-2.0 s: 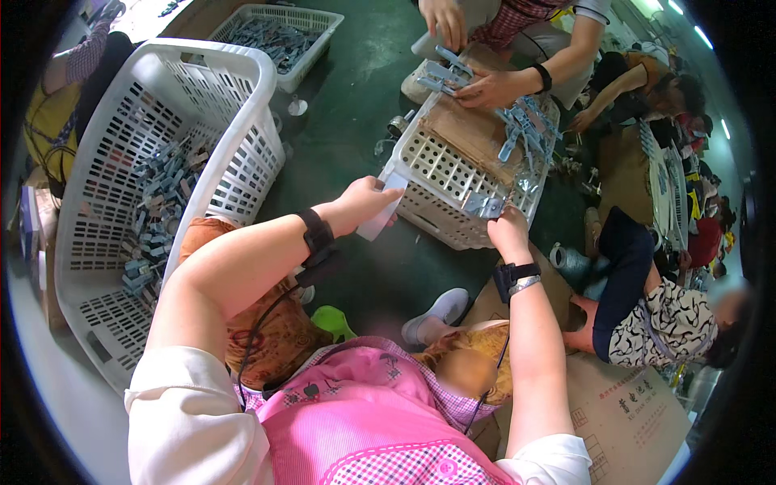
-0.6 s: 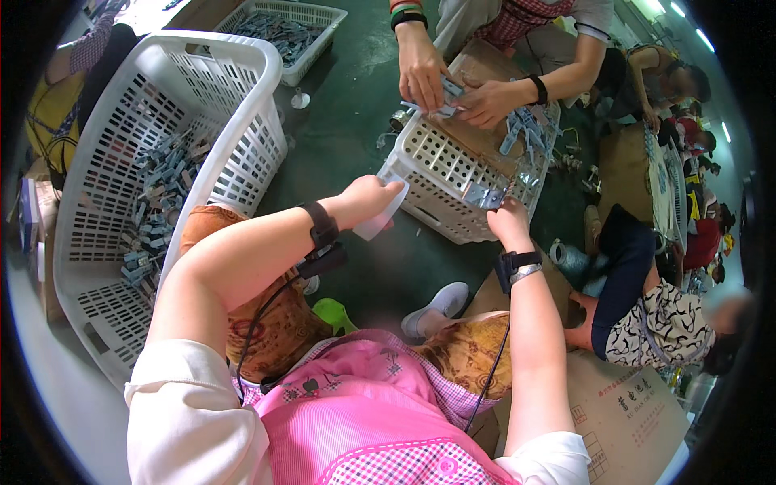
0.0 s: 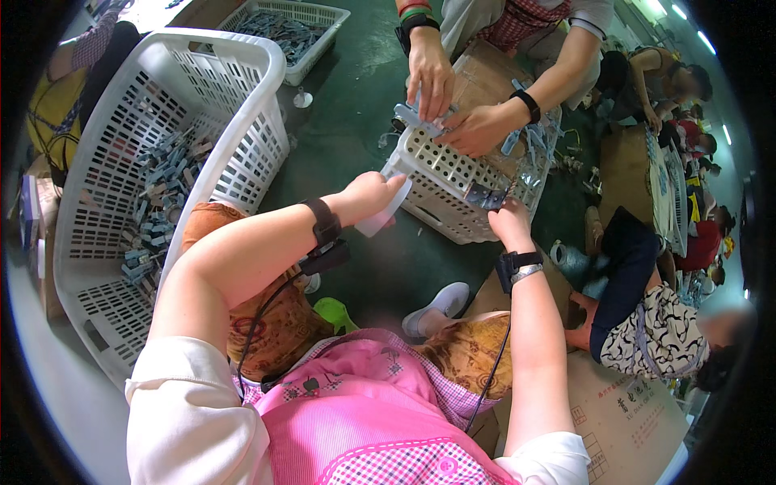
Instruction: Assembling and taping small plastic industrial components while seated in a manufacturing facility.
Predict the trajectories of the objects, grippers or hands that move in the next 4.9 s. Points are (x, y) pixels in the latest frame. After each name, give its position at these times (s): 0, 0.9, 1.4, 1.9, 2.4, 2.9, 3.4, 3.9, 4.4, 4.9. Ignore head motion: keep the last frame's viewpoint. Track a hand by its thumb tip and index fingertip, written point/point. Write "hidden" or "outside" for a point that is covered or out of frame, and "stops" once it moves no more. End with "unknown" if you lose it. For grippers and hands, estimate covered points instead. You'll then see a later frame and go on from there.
roll of clear tape: (384, 204) (426, 159) (434, 167) (408, 182) (400, 182) (390, 190) stops
left hand: (403, 178)/(391, 202) (427, 149)/(416, 175) (431, 171)/(435, 201) (418, 161)/(417, 194) (411, 155)/(406, 194) (402, 162)/(397, 201) (398, 165)/(394, 200) (407, 191)/(389, 203) stops

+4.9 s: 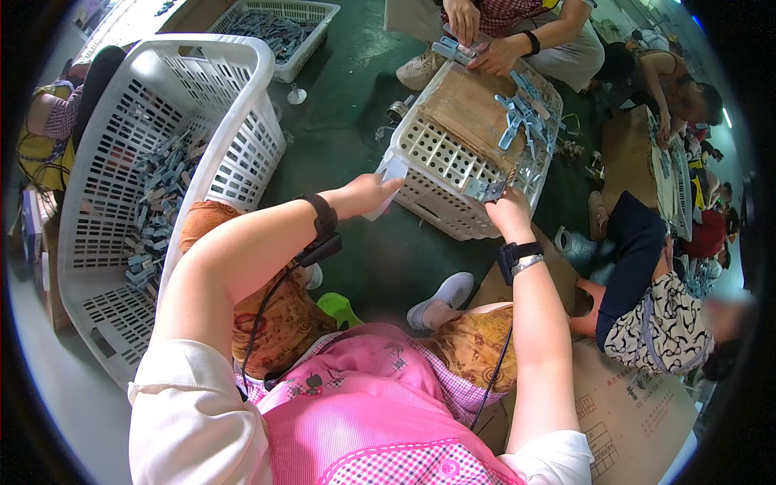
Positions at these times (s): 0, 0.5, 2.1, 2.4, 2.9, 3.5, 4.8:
roll of clear tape: (386, 189) (384, 189) (383, 225) (372, 221) (377, 244) (400, 186) (462, 137)
metal tape cutter: (486, 189) (488, 190) (436, 168) (416, 165) (416, 163) (471, 183) (509, 135)
left hand: (403, 179)/(388, 198) (402, 177)/(388, 195) (405, 201)/(390, 187) (401, 200)/(395, 188) (408, 223)/(405, 225) (420, 161)/(421, 154) (473, 108)/(482, 123)
right hand: (489, 199)/(492, 192) (489, 199)/(500, 180) (435, 172)/(440, 150) (425, 176)/(420, 152) (419, 173)/(417, 153) (471, 189)/(480, 169) (496, 136)/(511, 131)

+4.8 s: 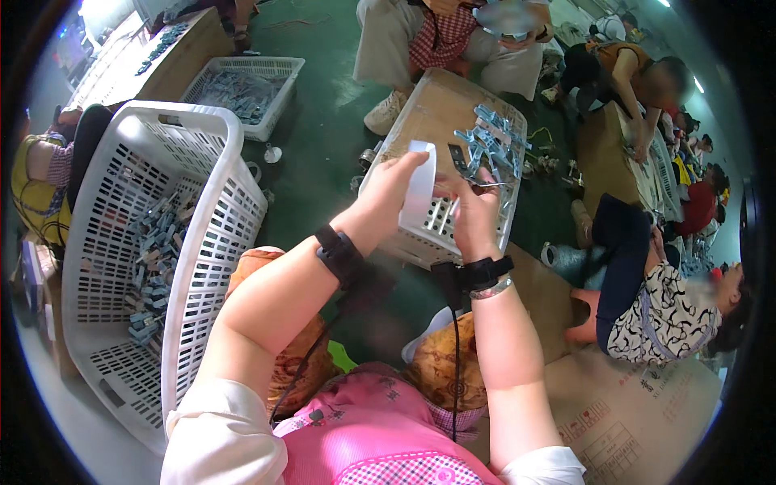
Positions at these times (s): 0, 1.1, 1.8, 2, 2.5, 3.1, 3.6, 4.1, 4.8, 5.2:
roll of clear tape: (417, 184) (436, 183) (424, 181) (423, 182) (426, 182) (427, 181) (427, 181) (427, 186) stops
metal tape cutter: (468, 170) (472, 188) (463, 186) (462, 186) (468, 188) (468, 185) (469, 187) (470, 191) stops
left hand: (423, 155)/(436, 166) (439, 179)/(437, 191) (428, 175)/(426, 185) (426, 176)/(424, 185) (430, 177)/(427, 187) (431, 176)/(428, 186) (431, 174)/(429, 184) (431, 179)/(430, 187) stops
right hand: (454, 175)/(471, 165) (430, 205)/(434, 191) (412, 201)/(422, 188) (408, 202)/(420, 188) (413, 200)/(424, 190) (427, 190)/(424, 185) (421, 201)/(426, 191) (422, 205)/(427, 195) (422, 208)/(425, 197) (421, 211)/(425, 197)

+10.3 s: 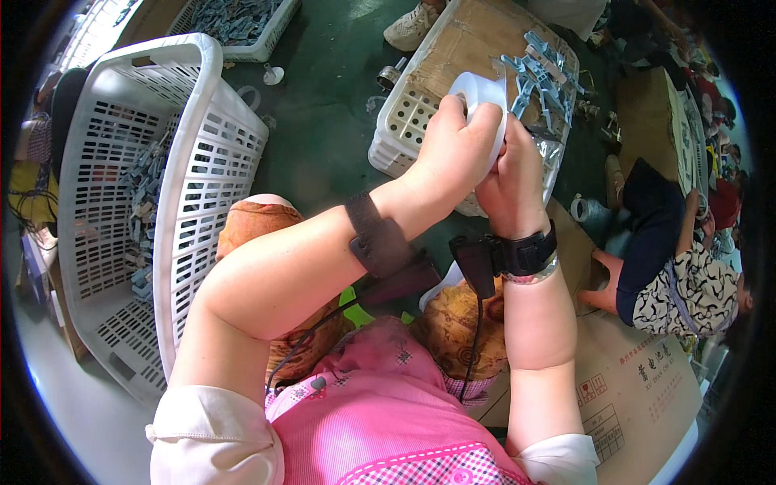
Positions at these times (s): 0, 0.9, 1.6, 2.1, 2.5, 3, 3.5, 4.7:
roll of clear tape: (480, 112) (477, 114) (477, 114) (478, 114) (476, 111) (463, 149) (455, 126) (457, 112)
metal tape cutter: (536, 132) (534, 133) (533, 133) (534, 133) (535, 128) (514, 150) (543, 143) (558, 198)
right hand: (470, 141)/(475, 119) (470, 140)/(473, 126) (463, 137)/(470, 119) (468, 140)/(475, 125) (498, 109)/(475, 106) (483, 142)/(468, 134) (521, 145)/(509, 143) (544, 203)/(532, 201)

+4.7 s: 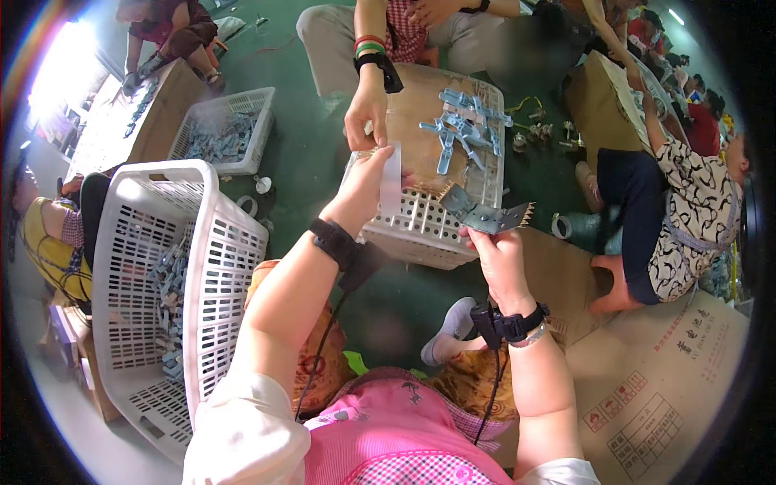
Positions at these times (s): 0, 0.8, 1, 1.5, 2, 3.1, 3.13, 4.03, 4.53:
roll of clear tape: (388, 179) (351, 132) (320, 139) (333, 236) (345, 250) stops
metal tape cutter: (486, 215) (471, 203) (469, 195) (447, 191) (450, 199) (402, 233) stops
left hand: (387, 147)/(396, 157) (341, 127)/(363, 136) (298, 148)/(339, 154) (330, 219)/(340, 230) (344, 226)/(354, 249) (357, 227)/(350, 218) (357, 227)/(350, 219) (355, 226)/(345, 219) (355, 226)/(344, 217)
right hand: (473, 224)/(464, 227) (459, 213)/(452, 217) (458, 210)/(454, 208) (440, 203)/(436, 203) (442, 214)/(436, 218) (413, 246)/(416, 238) stops

